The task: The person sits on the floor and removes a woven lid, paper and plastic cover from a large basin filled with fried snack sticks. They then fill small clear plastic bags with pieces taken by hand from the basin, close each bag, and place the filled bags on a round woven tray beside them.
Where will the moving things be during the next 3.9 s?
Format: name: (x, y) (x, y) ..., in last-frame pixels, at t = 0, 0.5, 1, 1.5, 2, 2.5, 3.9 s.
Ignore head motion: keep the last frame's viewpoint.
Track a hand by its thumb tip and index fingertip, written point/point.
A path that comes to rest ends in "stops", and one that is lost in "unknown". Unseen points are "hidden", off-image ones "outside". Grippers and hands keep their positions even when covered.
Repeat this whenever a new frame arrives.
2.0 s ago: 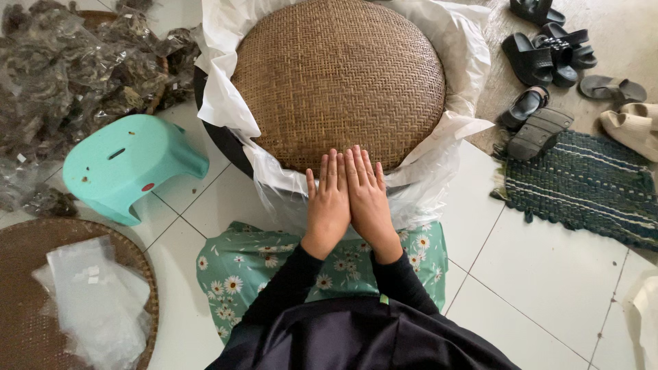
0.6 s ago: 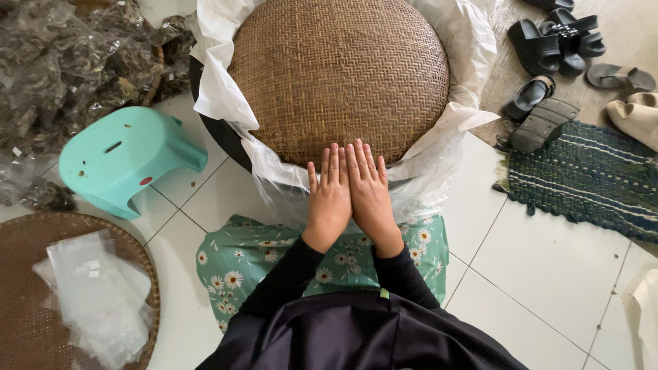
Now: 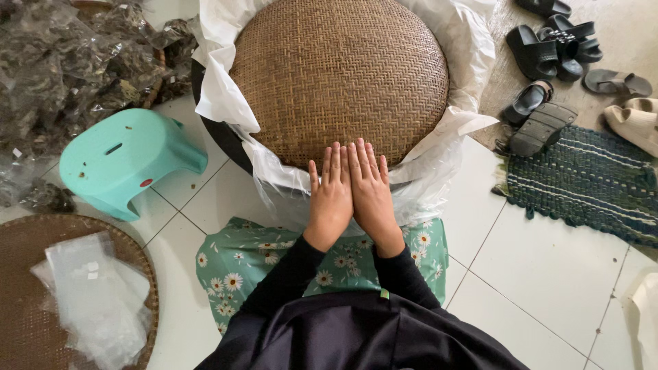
round woven bamboo lid: (338, 80) (338, 80) (339, 86) (338, 77) (352, 53) (545, 63) (529, 197)
white paper cover sheet: (458, 106) (458, 106) (458, 106) (458, 106) (458, 106) (458, 106) (355, 83)
left hand: (347, 182)/(345, 148) (359, 181)/(348, 146) (377, 172)/(378, 137) (385, 150)/(399, 128) (353, 107)/(356, 86) (330, 152)/(312, 118) (266, 160)/(275, 162)
right hand: (351, 183)/(350, 146) (364, 179)/(363, 140) (410, 122)/(434, 120) (444, 143)/(465, 136) (426, 77)/(423, 71) (617, 151)/(646, 140) (464, 181)/(466, 162)

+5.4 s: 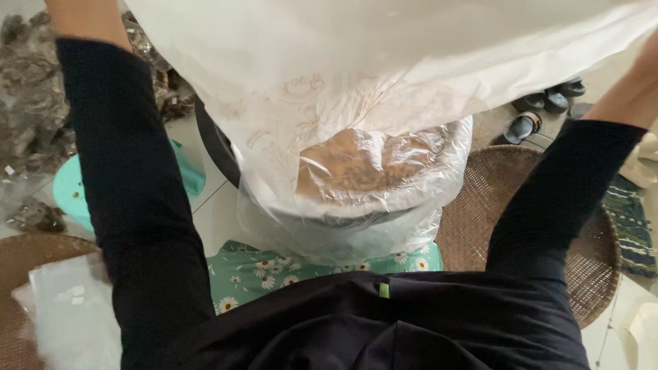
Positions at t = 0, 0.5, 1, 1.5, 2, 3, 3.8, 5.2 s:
white paper cover sheet: (360, 57) (371, 75) (372, 42) (338, 125) (362, 131) (276, 140) (292, 169) (349, 168)
right hand: outside/(610, 10) (627, 1)/(625, 11) (632, 121)/(620, 97) (481, 210)/(476, 214) (503, 218)/(485, 193) (351, 90)/(364, 65) (362, 99)/(377, 66) (379, 227)/(366, 203)

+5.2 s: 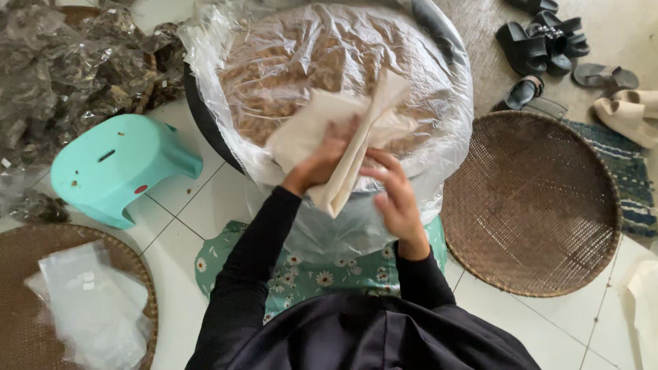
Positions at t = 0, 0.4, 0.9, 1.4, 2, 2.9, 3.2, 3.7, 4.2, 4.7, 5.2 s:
white paper cover sheet: (344, 139) (366, 169) (353, 174) (395, 196) (505, 211) stops
large translucent plastic cover: (329, 98) (329, 98) (329, 98) (329, 98) (329, 98) (319, 97) (302, 111) (344, 95) (360, 54) (380, 12) (378, 25)
left hand: (358, 158)/(367, 130) (298, 165)/(318, 152) (329, 213)/(306, 199) (358, 215)/(359, 195) (251, 126)/(207, 117) (148, 109)/(155, 109) (90, 122)/(100, 120) (215, 82)/(198, 48) (334, 66)/(313, 39) (272, 118)/(257, 98) (347, 125)/(337, 99)
right hand: (376, 196)/(363, 173) (334, 175)/(335, 141) (356, 168)/(374, 147) (441, 186)/(428, 174) (526, 229)/(530, 243) (515, 109)/(517, 115) (473, 105)/(463, 114) (501, 84)/(517, 86) (369, 95)/(354, 67) (425, 47)/(443, 4) (378, 133)/(385, 105)

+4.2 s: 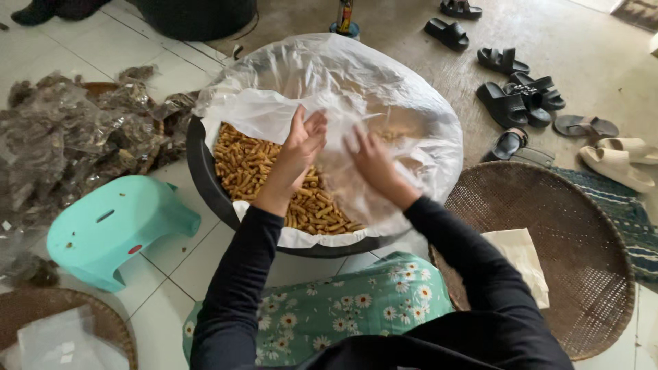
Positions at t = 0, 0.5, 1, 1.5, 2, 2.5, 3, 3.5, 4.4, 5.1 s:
large translucent plastic cover: (344, 118) (362, 83) (363, 93) (373, 89) (376, 66) outside (297, 21) (337, 52) (189, 72) (481, 157)
left hand: (321, 129)/(303, 107) (266, 176)/(252, 158) (339, 180)/(329, 156) (375, 133)/(395, 117) (371, 96)/(374, 49) (187, 5)/(186, 8) unknown
right hand: (356, 153)/(341, 129) (405, 110)/(417, 75) (368, 187)/(374, 160) (413, 159)/(418, 153) (445, 35)/(465, 17) (369, 81)/(363, 76) (381, 123)/(395, 91) (328, 124)/(364, 95) (222, 115)/(231, 107) (444, 205)/(463, 192)

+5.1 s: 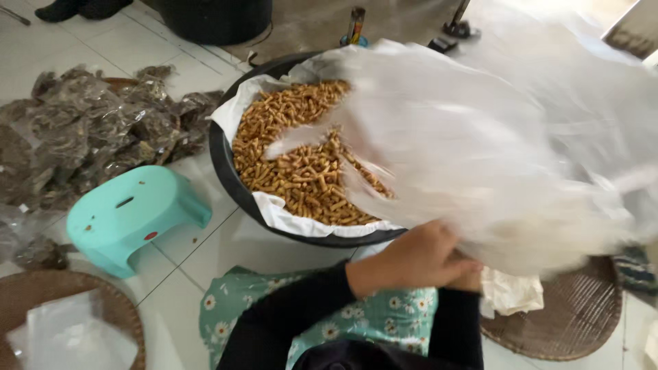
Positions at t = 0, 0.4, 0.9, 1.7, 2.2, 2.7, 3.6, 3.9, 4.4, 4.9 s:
large translucent plastic cover: (488, 154) (638, 194) (647, 218) (605, 206) (586, 121) (395, 5) outside outside hidden hidden
left hand: (470, 247)/(476, 212) (468, 258)/(464, 207) (354, 226)/(347, 209) (521, 223)/(524, 157) (526, 119)/(534, 115) (327, 17)/outside (238, 9)/(217, 3) (250, 81)/(242, 75) (281, 102)/(279, 103) (258, 178)/(254, 174)
right hand: (453, 199)/(470, 188) (657, 230)/outside outside (581, 219)/(601, 211) outside (388, 24)/(395, 6) outside outside (316, 97)/(313, 93) (332, 224)/(343, 225)

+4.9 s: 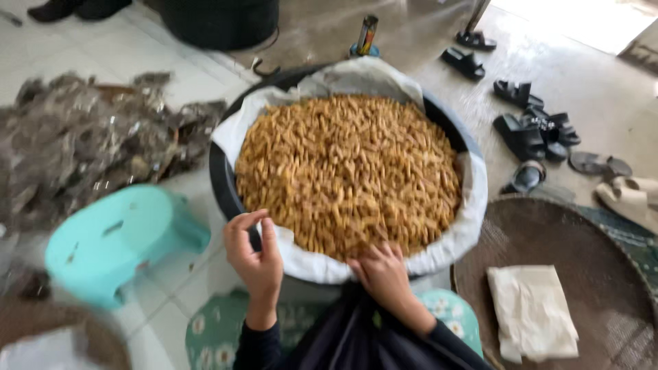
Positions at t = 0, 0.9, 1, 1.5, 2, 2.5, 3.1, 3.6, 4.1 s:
left hand: (268, 220)/(263, 216) outside outside outside outside outside outside outside outside
right hand: (349, 265)/(362, 266) (335, 335)/(344, 308) stops

